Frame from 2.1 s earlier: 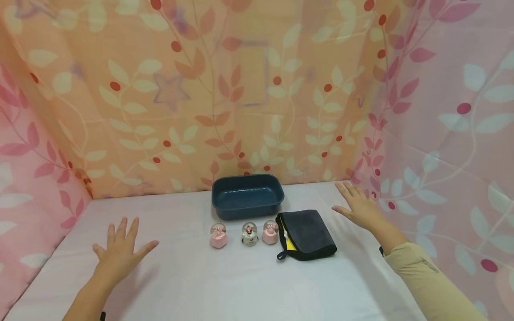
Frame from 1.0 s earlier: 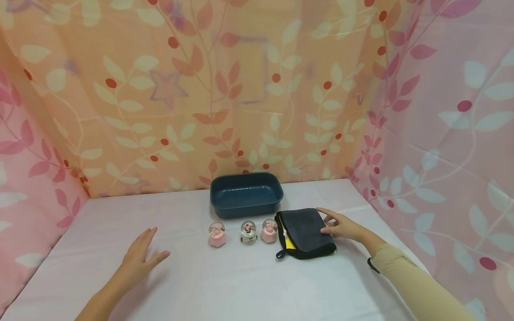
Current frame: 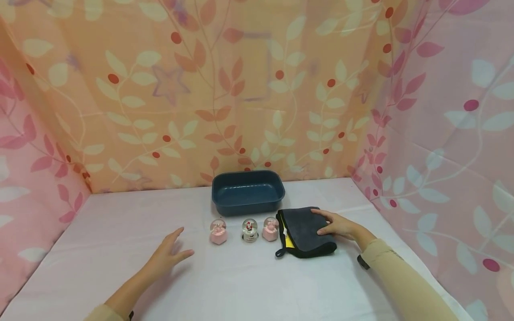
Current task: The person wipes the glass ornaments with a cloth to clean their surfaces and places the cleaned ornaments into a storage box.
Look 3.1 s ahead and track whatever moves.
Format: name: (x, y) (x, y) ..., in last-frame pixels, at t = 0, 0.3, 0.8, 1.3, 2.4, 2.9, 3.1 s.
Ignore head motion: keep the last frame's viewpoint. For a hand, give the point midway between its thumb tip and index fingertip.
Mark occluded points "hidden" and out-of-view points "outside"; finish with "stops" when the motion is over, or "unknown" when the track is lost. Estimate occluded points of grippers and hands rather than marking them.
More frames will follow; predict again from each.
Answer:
dark gray and yellow cloth: (307, 232) (307, 229) (309, 226) (313, 220) (324, 200) (318, 186) (314, 182)
glass snow globe with pink base: (218, 231) (218, 231) (218, 231) (218, 231) (211, 219) (206, 206) (207, 203)
left hand: (186, 241) (194, 241) (205, 237) (213, 234) (211, 223) (205, 208) (206, 204)
right hand: (313, 222) (316, 220) (318, 215) (324, 209) (337, 186) (332, 175) (326, 170)

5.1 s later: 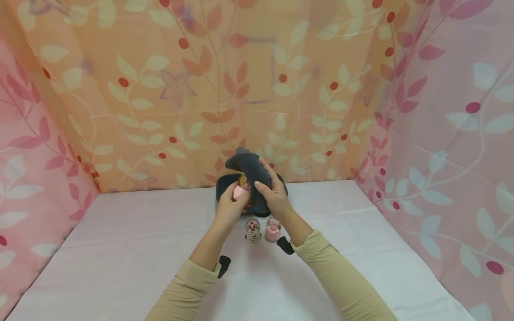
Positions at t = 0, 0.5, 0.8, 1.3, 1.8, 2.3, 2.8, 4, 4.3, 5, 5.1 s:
dark gray and yellow cloth: (254, 177) (253, 182) (256, 182) (258, 180) (249, 185) (256, 195) (260, 187) (255, 193) (259, 192) (250, 191) (249, 192)
glass snow globe with pink base: (242, 188) (249, 197) (251, 196) (244, 192) (240, 200) (246, 201) (243, 200) (249, 207) (252, 203) (242, 207) (243, 208)
left hand: (246, 188) (252, 197) (253, 197) (239, 193) (241, 199) (240, 200) (238, 198) (245, 206) (249, 203) (241, 203) (240, 206)
right hand: (257, 170) (258, 172) (260, 178) (263, 171) (251, 177) (258, 187) (263, 183) (263, 186) (269, 185) (251, 193) (249, 194)

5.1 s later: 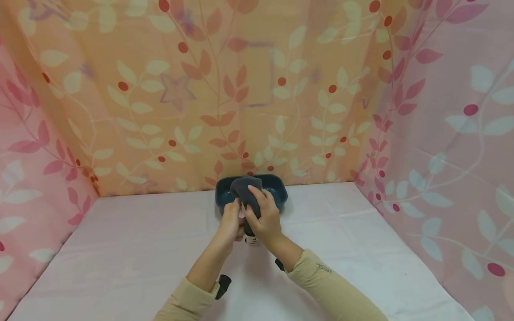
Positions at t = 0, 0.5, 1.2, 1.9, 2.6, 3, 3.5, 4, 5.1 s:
dark gray and yellow cloth: (248, 194) (252, 196) (267, 194) (257, 192) (253, 193) (256, 194) (262, 191) (261, 188) (256, 195)
glass snow globe with pink base: (243, 210) (247, 213) (244, 204) (242, 204) (244, 205) (247, 205) (249, 202) (243, 204) (244, 207)
right hand: (248, 197) (257, 184) (283, 179) (260, 188) (255, 192) (263, 182) (270, 180) (268, 180) (261, 182)

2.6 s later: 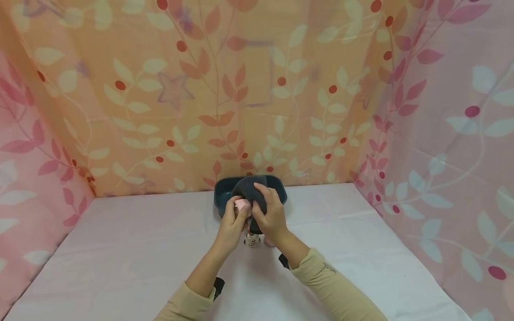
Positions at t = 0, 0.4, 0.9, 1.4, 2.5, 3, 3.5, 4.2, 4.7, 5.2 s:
dark gray and yellow cloth: (252, 194) (255, 195) (261, 192) (261, 189) (255, 197) (262, 195) (256, 193) (248, 197) (255, 204) (259, 197)
right hand: (254, 193) (262, 183) (269, 181) (267, 182) (260, 183) (273, 181) (262, 186) (248, 194) (261, 187) (267, 186)

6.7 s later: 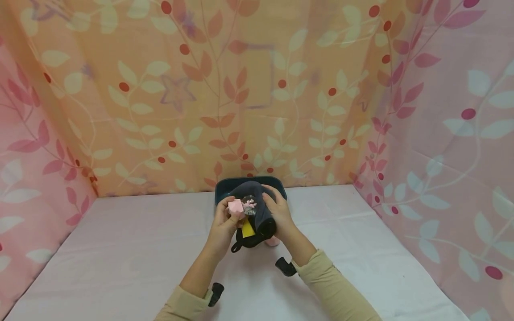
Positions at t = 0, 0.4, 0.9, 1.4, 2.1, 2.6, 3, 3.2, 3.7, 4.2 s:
dark gray and yellow cloth: (257, 207) (259, 205) (262, 200) (262, 202) (264, 200) (249, 200) (249, 199) (252, 201) (263, 199) (249, 202)
glass snow globe with pink base: (242, 207) (234, 201) (223, 200) (224, 210) (234, 209) (238, 214) (238, 215) (240, 214) (236, 212) (236, 215)
left hand: (236, 205) (231, 200) (220, 199) (226, 205) (232, 208) (238, 212) (241, 213) (239, 213) (235, 206) (234, 208)
right hand: (261, 189) (265, 187) (273, 184) (273, 185) (275, 183) (251, 191) (251, 194) (256, 191) (272, 186) (250, 198)

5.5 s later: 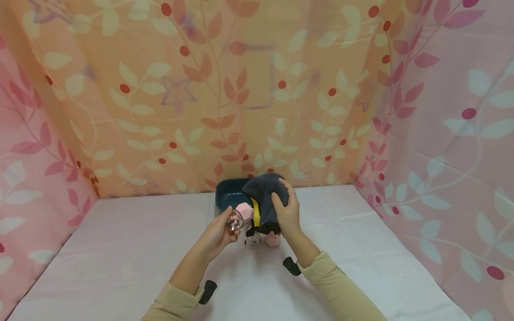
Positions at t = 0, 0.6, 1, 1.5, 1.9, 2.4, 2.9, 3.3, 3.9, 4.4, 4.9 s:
dark gray and yellow cloth: (265, 201) (248, 202) (251, 201) (260, 204) (254, 201) (249, 200) (261, 203) (256, 201) (250, 200) (257, 200) (251, 204)
right hand: (274, 186) (246, 200) (252, 195) (269, 190) (259, 195) (251, 200) (270, 189) (261, 196) (252, 198) (267, 191) (254, 203)

